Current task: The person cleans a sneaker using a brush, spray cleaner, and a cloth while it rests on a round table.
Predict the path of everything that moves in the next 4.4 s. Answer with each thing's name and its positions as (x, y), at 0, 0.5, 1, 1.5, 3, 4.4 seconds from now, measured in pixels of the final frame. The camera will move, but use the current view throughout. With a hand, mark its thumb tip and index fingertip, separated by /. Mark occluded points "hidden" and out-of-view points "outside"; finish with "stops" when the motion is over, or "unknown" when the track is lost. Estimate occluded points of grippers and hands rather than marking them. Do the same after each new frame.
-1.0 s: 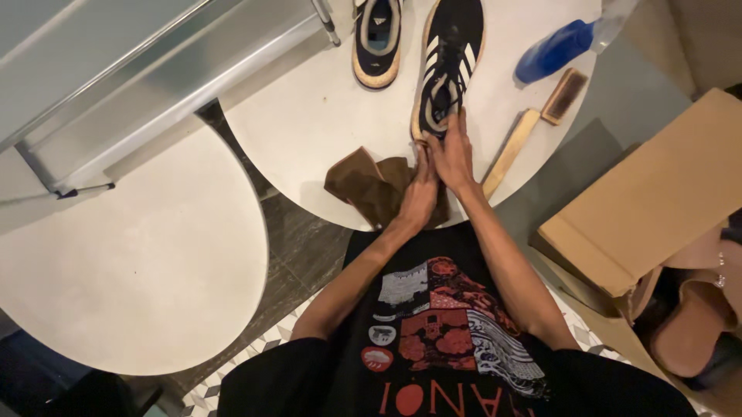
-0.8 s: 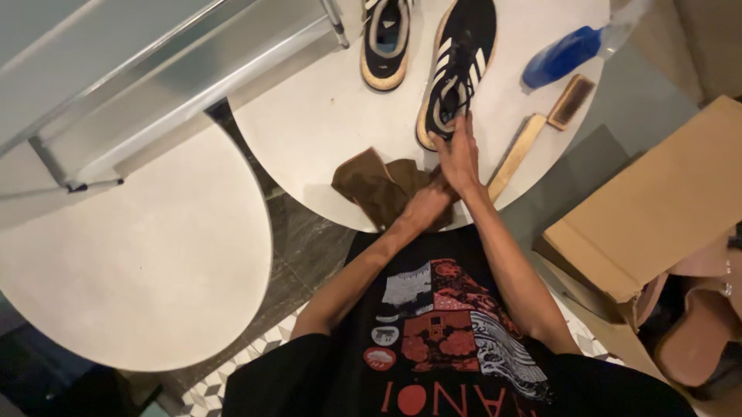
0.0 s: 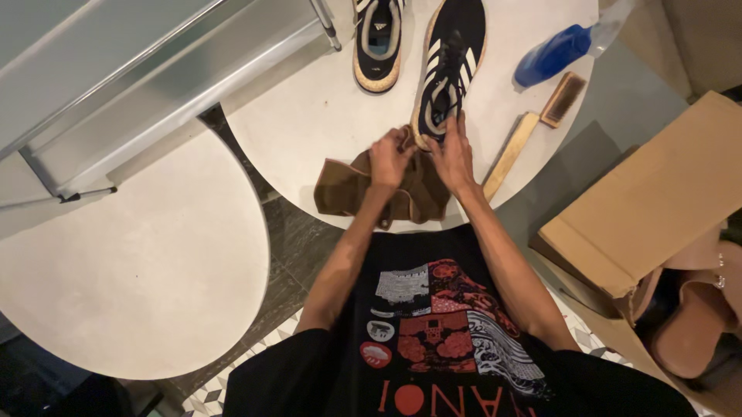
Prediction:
left hand: (417, 150)/(405, 141) (414, 153)/(415, 146) (423, 157)/(416, 138) (405, 127)/(396, 117) (416, 137)/(411, 118) (427, 173)/(425, 159)

